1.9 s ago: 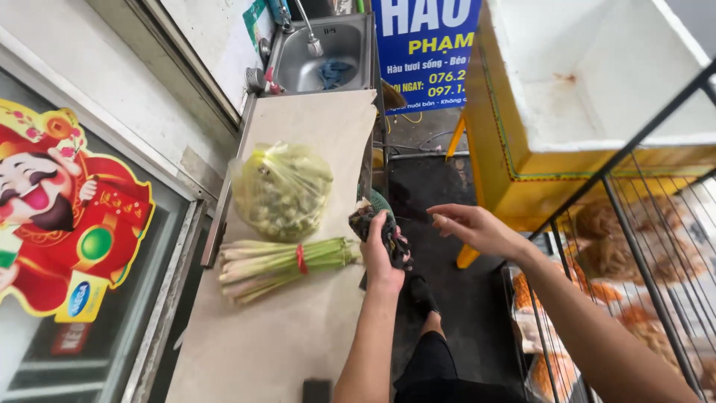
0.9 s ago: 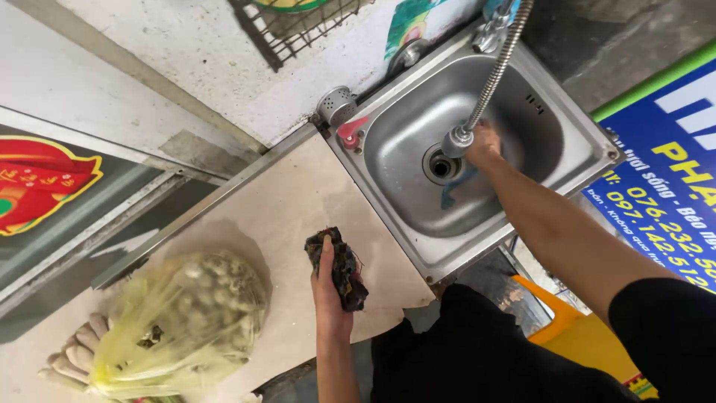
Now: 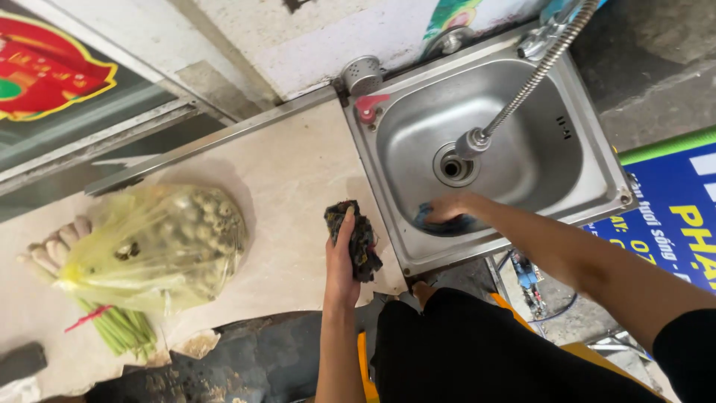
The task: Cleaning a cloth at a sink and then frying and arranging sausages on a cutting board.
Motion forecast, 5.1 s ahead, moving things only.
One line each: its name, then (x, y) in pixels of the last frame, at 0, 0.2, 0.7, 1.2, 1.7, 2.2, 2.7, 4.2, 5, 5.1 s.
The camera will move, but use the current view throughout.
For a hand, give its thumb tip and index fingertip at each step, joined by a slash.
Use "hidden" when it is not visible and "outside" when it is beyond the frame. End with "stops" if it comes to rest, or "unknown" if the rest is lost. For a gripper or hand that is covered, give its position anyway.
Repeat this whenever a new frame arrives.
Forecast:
dark checkered cloth: (356, 238) (335, 250) (321, 235) (321, 226) (301, 235) (306, 241) (392, 199) (448, 168) (429, 154) (421, 150)
blue rag: (442, 219) (431, 218) (447, 182) (485, 192) (392, 146) (294, 134) stops
round metal drain stopper: (450, 41) (450, 41) (450, 41) (450, 41) (450, 41) (450, 41) (463, 51) hidden (452, 166) (452, 166)
left hand: (349, 216)/(362, 222) (327, 226)/(340, 230) (298, 210)/(332, 216) (283, 197)/(330, 198) (271, 212)/(303, 208) (288, 213)/(306, 214) (369, 173)/(382, 174) (438, 163)/(436, 162) (395, 162)/(400, 165) (398, 175)/(398, 172)
right hand: (426, 220)/(438, 221) (411, 214)/(420, 224) (448, 167)/(429, 166) (470, 170)/(471, 177) (345, 150)/(362, 142) (474, 164)/(477, 165) (455, 57)/(461, 45) (460, 159)/(445, 145) (435, 126)/(437, 114) (410, 173)/(404, 142)

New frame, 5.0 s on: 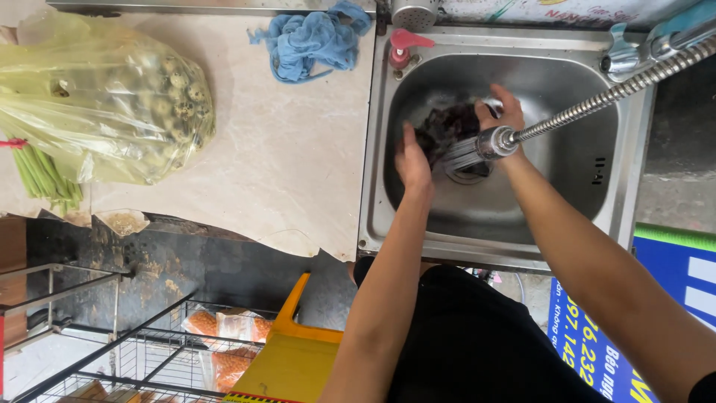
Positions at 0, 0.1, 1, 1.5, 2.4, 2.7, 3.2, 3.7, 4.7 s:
dark checkered cloth: (451, 134) (445, 126) (443, 146) (448, 143) (459, 154) (460, 164) (452, 131) (452, 178) (455, 177)
left hand: (412, 127)/(415, 132) (408, 142)/(411, 139) (439, 118)/(466, 114) (427, 119)/(458, 110) (436, 126)/(438, 130) (434, 167)/(429, 155) (422, 150)/(402, 143) (440, 139)/(446, 140) (443, 134)/(436, 134)
right hand: (472, 107)/(481, 94) (422, 145)/(432, 109) (448, 138)/(446, 119) (449, 124)/(448, 112) (509, 146)/(500, 130) (526, 113)/(516, 91) (439, 146)/(445, 112) (465, 166)/(460, 175) (524, 147)/(520, 131)

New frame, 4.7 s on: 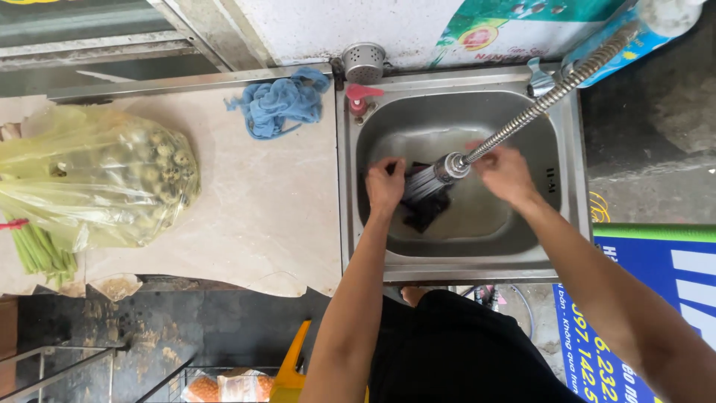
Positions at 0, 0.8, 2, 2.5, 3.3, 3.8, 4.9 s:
dark checkered cloth: (423, 199) (420, 184) (468, 159) (437, 199) (451, 188) (443, 174) (400, 151)
flexible faucet spout with spray head: (452, 167) (438, 119) (449, 132) stops
left hand: (405, 162)/(400, 163) (411, 154)/(408, 154) (426, 194)/(429, 181) (427, 219)/(425, 220) (451, 172)/(463, 179) (436, 167)/(447, 166) (419, 163)/(406, 159)
right hand: (474, 165)/(469, 151) (439, 133)/(438, 108) (504, 181)/(491, 162) (447, 220)/(444, 212) (454, 162)/(464, 179) (449, 151)/(452, 170) (455, 168)/(449, 147)

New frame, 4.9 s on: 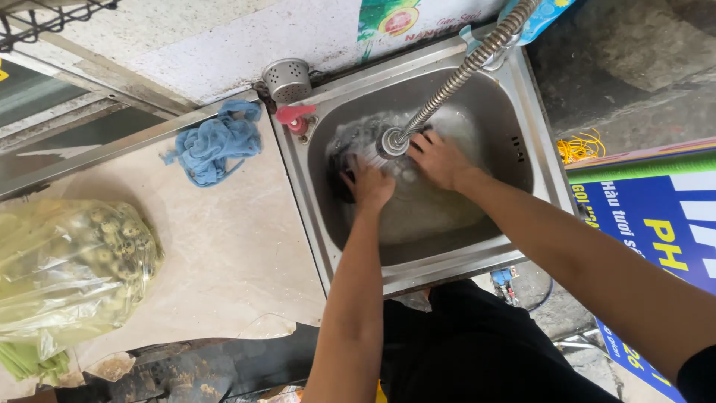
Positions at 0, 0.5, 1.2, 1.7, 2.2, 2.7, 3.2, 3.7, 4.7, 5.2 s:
dark checkered cloth: (364, 157) (403, 169) (393, 167) (364, 145) (388, 161) (381, 175) (354, 194) (398, 179) (406, 184) (387, 163)
chrome faucet lever: (473, 44) (473, 44) (473, 44) (473, 44) (473, 44) (468, 42) (474, 60) stops
left hand: (386, 165)/(373, 162) (405, 145)/(427, 148) (397, 151)/(410, 147) (386, 167)/(373, 150) (400, 173)/(390, 154) (370, 178)/(368, 163) (348, 189)/(339, 156) (392, 204)/(383, 143) (406, 174)/(398, 166) (420, 134)/(432, 175)
right hand: (423, 160)/(413, 140) (435, 185)/(430, 178) (410, 149)/(413, 156) (413, 159)/(403, 140) (413, 154)/(408, 153) (451, 55)/(454, 42) (454, 130)/(457, 90) (386, 198)/(392, 167) (400, 212)/(423, 222) (434, 214)/(426, 189)

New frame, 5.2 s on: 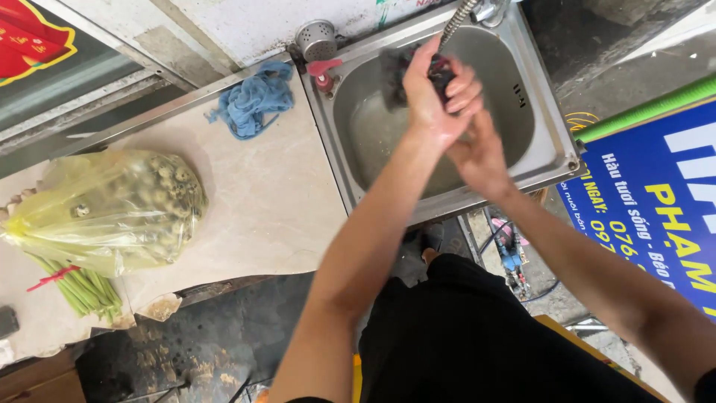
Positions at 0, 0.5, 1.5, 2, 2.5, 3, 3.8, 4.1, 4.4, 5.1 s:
dark checkered cloth: (416, 76) (479, 104) (470, 72) (324, 110) (276, 172) (293, 174) (285, 171) (305, 157) (294, 163) (292, 184)
round metal drain stopper: hidden hidden hidden hidden hidden (409, 137) (385, 17) stops
left hand: (444, 45)/(455, 80) (507, 120)/(473, 131) (461, 50)/(458, 40) (328, 132)/(317, 122) (282, 184)/(281, 188) (299, 191)/(299, 193) (295, 185)/(293, 190) (313, 172)/(310, 176) (306, 177)/(305, 189) (303, 205)/(297, 205)
right hand: (457, 117)/(448, 103) (480, 86)/(451, 63) (461, 102)/(484, 96) (422, 150)/(411, 134) (420, 150)/(411, 133) (415, 149)/(408, 133) (441, 67)/(433, 71) (452, 103)/(438, 98) (449, 143)/(456, 137) (463, 145)/(455, 128)

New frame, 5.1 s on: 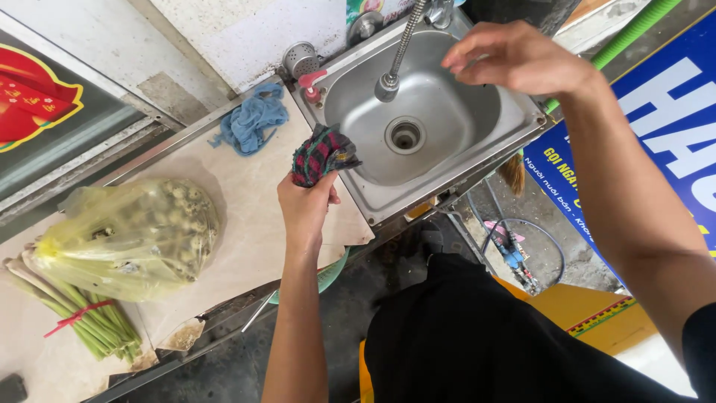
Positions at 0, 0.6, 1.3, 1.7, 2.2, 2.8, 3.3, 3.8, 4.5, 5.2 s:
dark checkered cloth: (322, 154) (227, 205) outside outside outside outside outside outside outside outside
left hand: (335, 172)/(329, 174) (232, 209)/(244, 200) outside outside outside outside outside outside outside outside
right hand: (467, 80)/(457, 69) (309, 198)/(292, 192) outside outside outside outside outside outside outside outside

